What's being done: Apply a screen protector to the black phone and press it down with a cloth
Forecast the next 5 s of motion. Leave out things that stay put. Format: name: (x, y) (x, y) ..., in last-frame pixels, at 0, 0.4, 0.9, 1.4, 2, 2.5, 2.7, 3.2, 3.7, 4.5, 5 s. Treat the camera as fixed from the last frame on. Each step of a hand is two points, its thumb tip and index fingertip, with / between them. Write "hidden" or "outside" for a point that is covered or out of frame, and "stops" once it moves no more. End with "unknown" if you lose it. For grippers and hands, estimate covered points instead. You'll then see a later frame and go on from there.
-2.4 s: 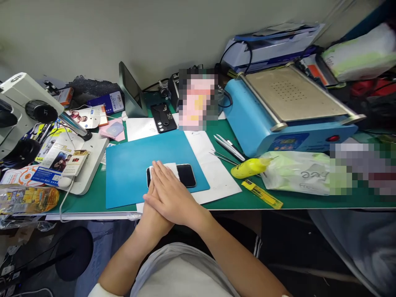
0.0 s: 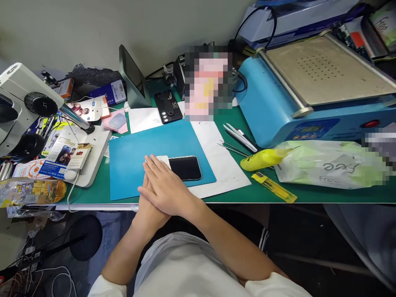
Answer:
white cleaning cloth: (160, 163) (193, 158) (169, 166) (186, 163) (153, 181) (145, 180) (141, 176) (143, 178) hidden hidden hidden
left hand: (176, 194)/(177, 170) (207, 189)/(210, 165) (184, 197)/(189, 175) (201, 192)/(202, 170) (169, 204)/(162, 178) (142, 187)/(146, 178) (132, 180)/(143, 172) (152, 182)/(149, 170) (158, 183)/(152, 169) (158, 184)/(152, 176) (159, 184)/(153, 171)
right hand: (137, 188)/(143, 162) (168, 177)/(173, 154) (147, 194)/(152, 165) (165, 183)/(168, 159) (153, 182)/(146, 169) (151, 165)/(151, 166) (150, 165)/(151, 165) (141, 166)/(151, 164) (138, 169)/(152, 164) stops

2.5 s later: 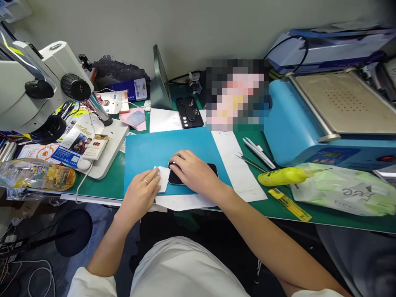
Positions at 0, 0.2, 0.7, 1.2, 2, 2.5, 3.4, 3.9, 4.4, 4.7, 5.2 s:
left hand: (158, 185)/(163, 177) (148, 176)/(159, 170) (169, 181)/(166, 169) (174, 183)/(169, 169) (174, 185)/(168, 175) (174, 185)/(170, 170) (173, 186)/(171, 165) (172, 184)/(171, 165) (173, 184)/(173, 168) (174, 184)/(175, 166) (175, 184)/(175, 164)
right hand: (171, 164)/(168, 165) (169, 164)/(168, 164) (161, 164)/(168, 164) (158, 167)/(168, 164) (159, 167)/(169, 165) (159, 168)/(169, 166) (159, 165)/(169, 164) (159, 165)/(167, 164) (159, 165)/(167, 163) (183, 164)/(179, 162) (242, 170)/(221, 162)

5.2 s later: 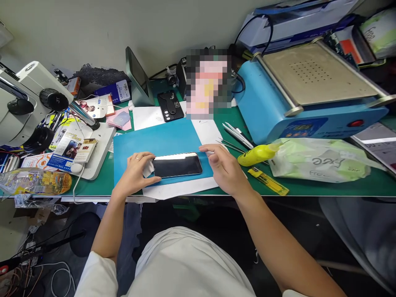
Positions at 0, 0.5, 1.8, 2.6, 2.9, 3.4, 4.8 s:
white cleaning cloth: (148, 168) (147, 163) (160, 182) (167, 168) (161, 164) (159, 165) (179, 167)
clear glass screen protector: (177, 163) (178, 162) (173, 145) stops
left hand: (160, 177)/(158, 159) (158, 162)/(158, 160) (155, 177)/(156, 166) (185, 198)/(177, 169) (186, 199)/(175, 168) (183, 194)/(171, 165) (203, 194)/(194, 167)
right hand: (210, 156)/(197, 151) (200, 162)/(195, 156) (164, 177)/(167, 183) (182, 172)/(175, 161) (174, 181)/(166, 173) (188, 182)/(180, 173) (226, 185)/(201, 157)

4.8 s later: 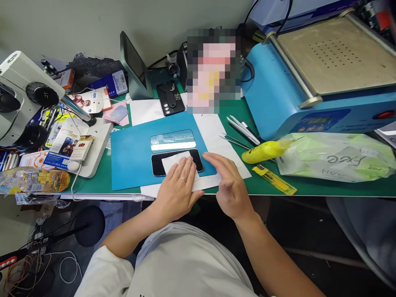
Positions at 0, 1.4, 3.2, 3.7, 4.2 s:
white cleaning cloth: (178, 164) (179, 173) (182, 164) (182, 162) (185, 160)
left hand: (202, 192)/(193, 165) (184, 164)/(182, 167) (192, 179)/(191, 168) (197, 191)/(195, 166) (196, 181)/(192, 162)
right hand: (226, 186)/(201, 155) (223, 182)/(200, 155) (204, 173)/(197, 163) unknown

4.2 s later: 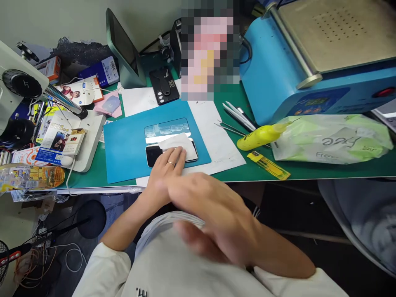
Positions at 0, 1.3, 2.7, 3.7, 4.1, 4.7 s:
white cleaning cloth: (179, 150) (180, 146) (176, 142) (156, 147) (153, 146) (152, 153)
left hand: (191, 170)/(187, 151) (203, 177)/(202, 152) (198, 169)/(198, 146) (177, 176)/(176, 152) (175, 173)/(174, 149) (170, 180)/(170, 156)
right hand: (183, 252)/(163, 218) (170, 176)/(178, 146) (167, 167)/(175, 142) (145, 177)/(152, 150) (144, 174)/(150, 148) (142, 183)/(148, 155)

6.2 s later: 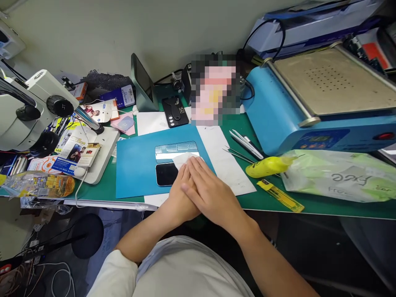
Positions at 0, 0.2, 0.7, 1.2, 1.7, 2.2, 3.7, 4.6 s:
white cleaning cloth: (186, 162) (188, 167) (191, 168) (187, 165) (191, 163) (191, 164) (169, 165) (156, 167)
left hand: (210, 195)/(209, 170) (213, 199)/(213, 173) (214, 202)/(213, 175) (210, 199)/(209, 174) stops
right hand: (182, 186)/(185, 161) (185, 192)/(189, 165) (184, 196)/(190, 169) (180, 193)/(186, 167) (183, 189)/(191, 164) (183, 192)/(190, 167) (158, 190)/(164, 169) (146, 197)/(150, 172)

